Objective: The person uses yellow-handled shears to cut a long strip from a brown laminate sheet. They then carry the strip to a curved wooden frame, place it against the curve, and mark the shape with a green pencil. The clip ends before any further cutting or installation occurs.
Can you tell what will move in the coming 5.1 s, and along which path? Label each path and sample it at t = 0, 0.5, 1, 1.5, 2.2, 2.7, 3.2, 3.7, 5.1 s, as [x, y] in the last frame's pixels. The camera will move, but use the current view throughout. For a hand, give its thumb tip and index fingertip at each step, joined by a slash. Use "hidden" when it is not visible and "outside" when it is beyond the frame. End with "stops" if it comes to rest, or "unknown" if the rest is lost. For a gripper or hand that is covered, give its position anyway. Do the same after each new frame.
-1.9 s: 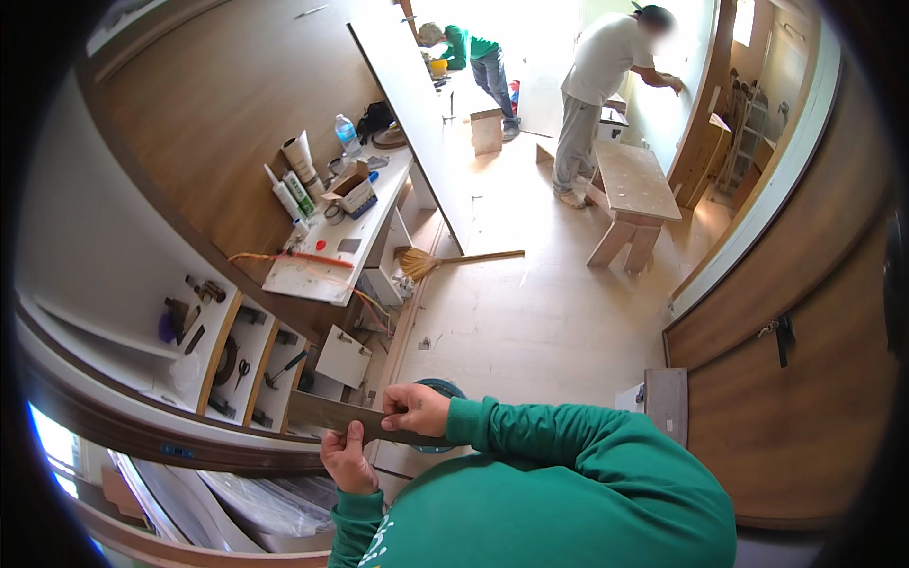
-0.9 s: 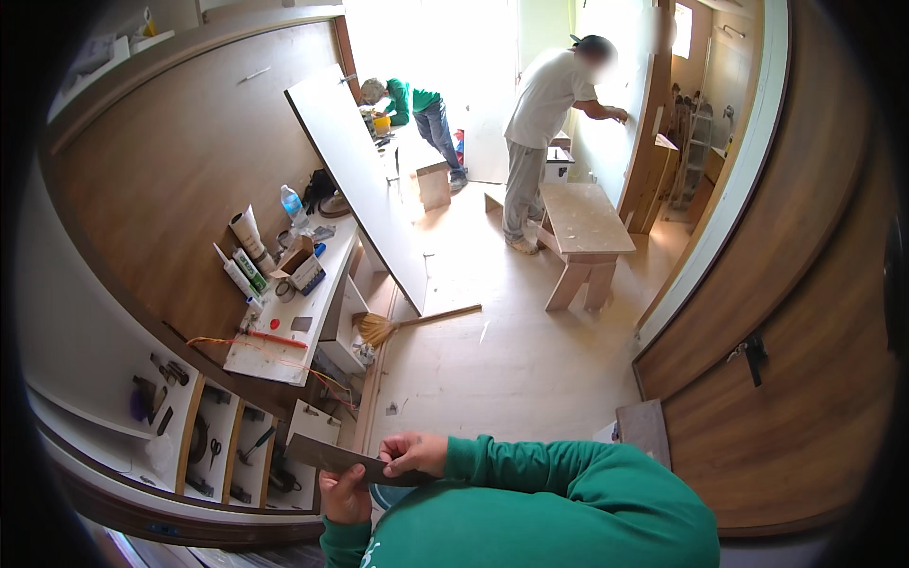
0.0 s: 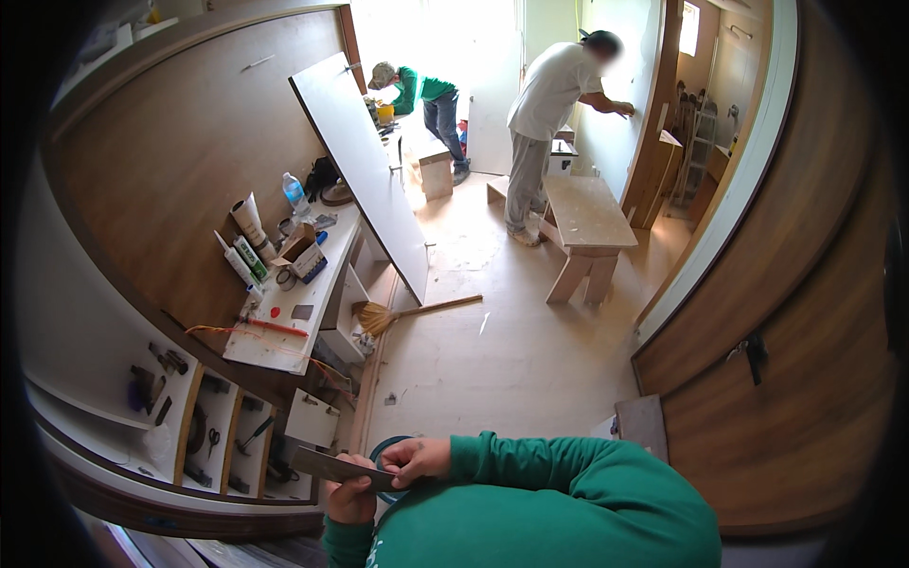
brown laminate strip: [366, 477] [368, 462] [373, 437] [371, 435] [373, 434] [334, 426] [298, 409] [294, 399] [264, 395]
left hand: [364, 483]/[353, 473] [358, 455]/[359, 456] [386, 461]/[387, 462] [386, 463]/[387, 466] [388, 461]/[389, 463] [327, 435]/[331, 439] [260, 410]/[263, 407] [336, 421]/[340, 418] [310, 413]/[317, 431]
right hand: [394, 488]/[398, 475] [383, 465]/[393, 461] [385, 448]/[394, 435] [384, 449]/[392, 434] [386, 446]/[394, 434] [389, 454]/[392, 456] [408, 459]/[408, 458] [393, 441]/[391, 436] [424, 440]/[441, 444]

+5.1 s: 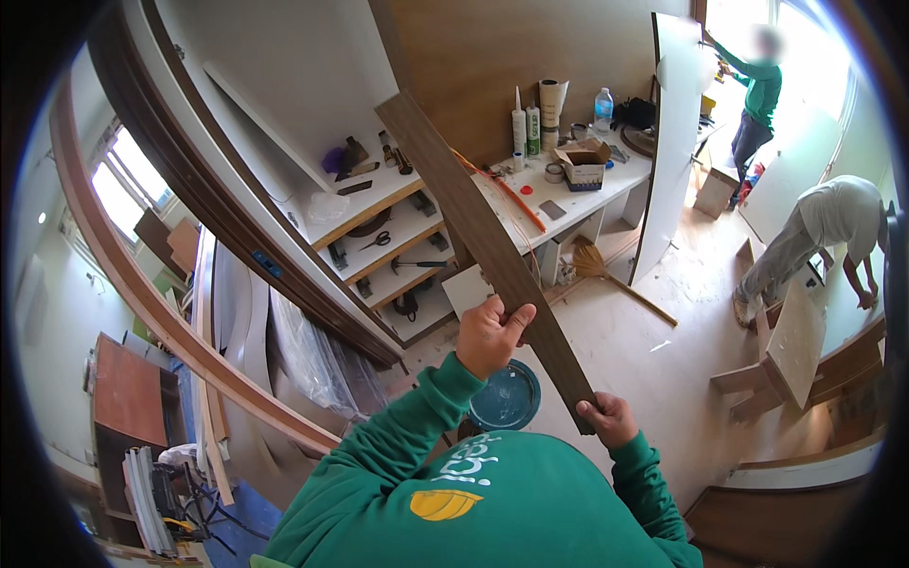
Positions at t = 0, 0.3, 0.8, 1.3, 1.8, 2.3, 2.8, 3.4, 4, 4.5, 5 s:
brown laminate strip: [494, 253] [482, 274] [495, 340] [572, 376] [646, 356] [574, 329] [541, 312] [493, 298] [426, 243] [412, 219] [408, 212]
left hand: [532, 305]/[518, 322] [519, 317]/[501, 343] [409, 239]/[417, 240] [359, 300]/[375, 314] [439, 473]/[440, 475] [488, 360]/[496, 370] [491, 308]/[495, 315] [403, 308]/[409, 311] [351, 259]/[361, 263] [350, 235]/[360, 243] [344, 234]/[354, 243]
right hand: [578, 403]/[583, 417] [571, 405]/[571, 414] [574, 440]/[576, 441] [646, 426]/[649, 429] [682, 387]/[680, 387] [702, 388]/[696, 382] [701, 382]/[704, 376] [664, 310]/[664, 298] [555, 220]/[555, 218] [531, 193]/[532, 191] [520, 187]/[525, 185]

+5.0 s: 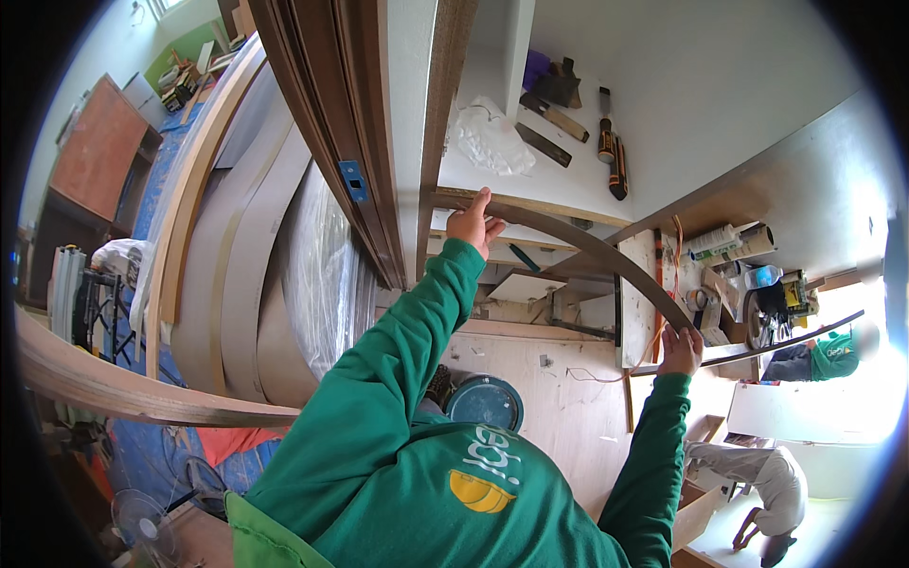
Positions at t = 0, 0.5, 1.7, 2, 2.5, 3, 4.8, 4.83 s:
brown laminate strip: [579, 239] [570, 221] [567, 226] [568, 226] [569, 224] [571, 223] [578, 228] [580, 228]
right hand: [685, 328]/[688, 325] [652, 333]/[668, 326] [533, 467]/[534, 466] [531, 469]/[530, 469] [520, 475]/[518, 475] [515, 478]/[514, 479] [504, 485]/[500, 485] [503, 485]/[500, 485]

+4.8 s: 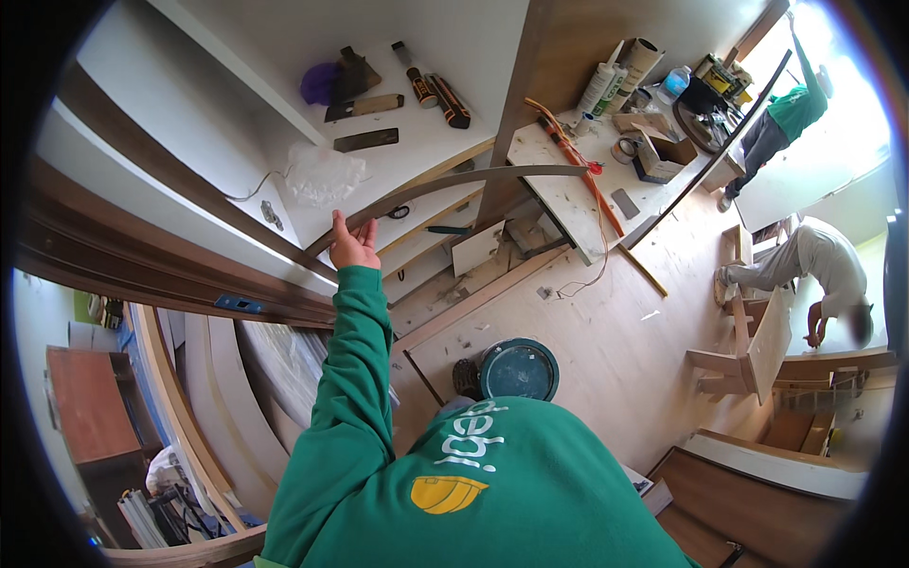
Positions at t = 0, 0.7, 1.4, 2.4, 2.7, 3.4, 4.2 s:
brown laminate strip: [457, 177] [454, 177] [452, 177] [442, 178] [418, 188] [410, 183] [402, 189]
green pencil: hidden hidden hidden [626, 260] [543, 168] [552, 144] [559, 159]
left hand: [335, 210]/[347, 217] [331, 212]/[341, 216] [332, 212]/[344, 221] [331, 211]/[338, 219] [336, 212]/[349, 224] [317, 242]/[330, 231] [311, 245]/[325, 227]
right hand: [573, 429]/[572, 430] [567, 445]/[565, 446] [574, 434]/[572, 436] [615, 275]/[613, 280] [539, 169]/[529, 150] [545, 152]/[542, 147] [544, 165]/[544, 160]

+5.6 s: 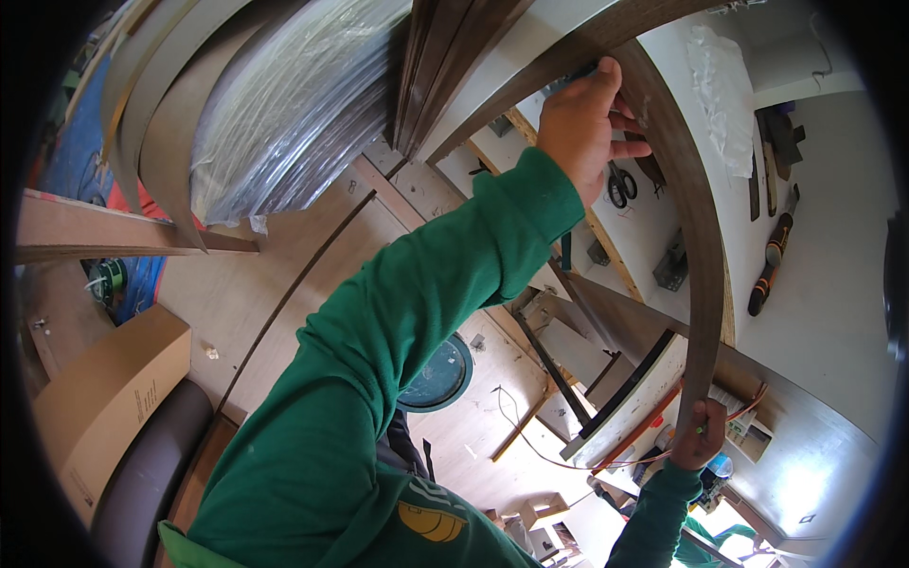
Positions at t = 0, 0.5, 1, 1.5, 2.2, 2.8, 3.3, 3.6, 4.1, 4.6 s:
brown laminate strip: [700, 227] [702, 227] [702, 227] [697, 229] [698, 232] [698, 232] [699, 231] [702, 238] [702, 248] [711, 264]
green pencil: [702, 429] [700, 426] [701, 425] [699, 433] [697, 436] [694, 437] [692, 437] [691, 434] [687, 430] [692, 409]
left hand: [605, 56]/[632, 87] [600, 60]/[601, 76] [610, 77]/[606, 78] [608, 76]/[604, 76] [617, 65]/[601, 73] [606, 67]/[596, 68] [610, 75]/[602, 75] [605, 77]/[588, 67] [623, 97]/[610, 62] [637, 122]/[684, 123]

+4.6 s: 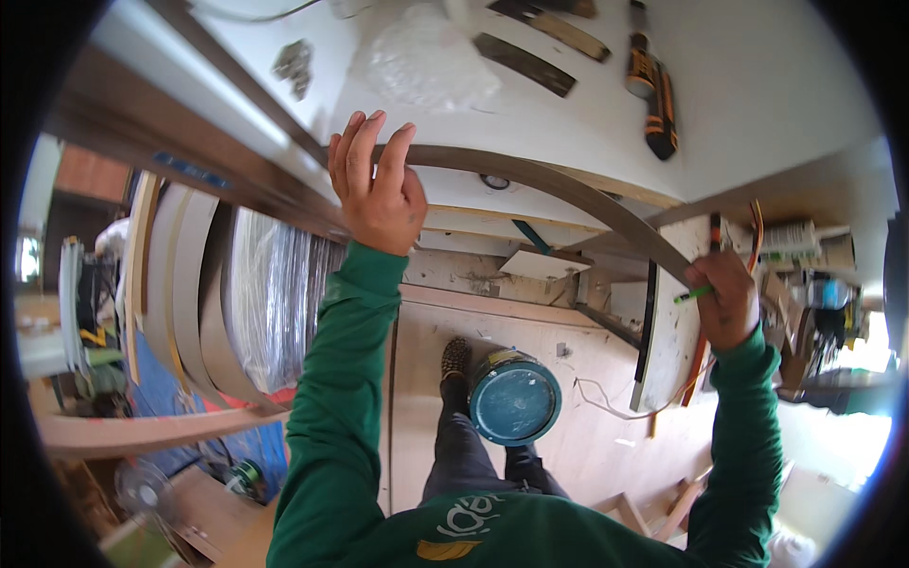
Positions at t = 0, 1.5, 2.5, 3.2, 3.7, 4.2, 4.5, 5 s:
brown laminate strip: [547, 177] [603, 196] [609, 181] [607, 181] [604, 181] [596, 178] [613, 183] [567, 173]
green pencil: [693, 294] [685, 272] [692, 217] stops
left hand: [395, 161]/[409, 130] [433, 161]/[437, 129] [431, 158]/[434, 125] [433, 160]/[440, 124] [444, 163]/[468, 126] [511, 169]/[559, 142] [599, 179]/[634, 169] [663, 199]/[671, 192]
right hand: [702, 276]/[699, 273] [666, 253]/[676, 244] [677, 207]/[710, 205] [679, 205]/[712, 202] [680, 207]/[714, 204] [678, 211]/[710, 207] stops

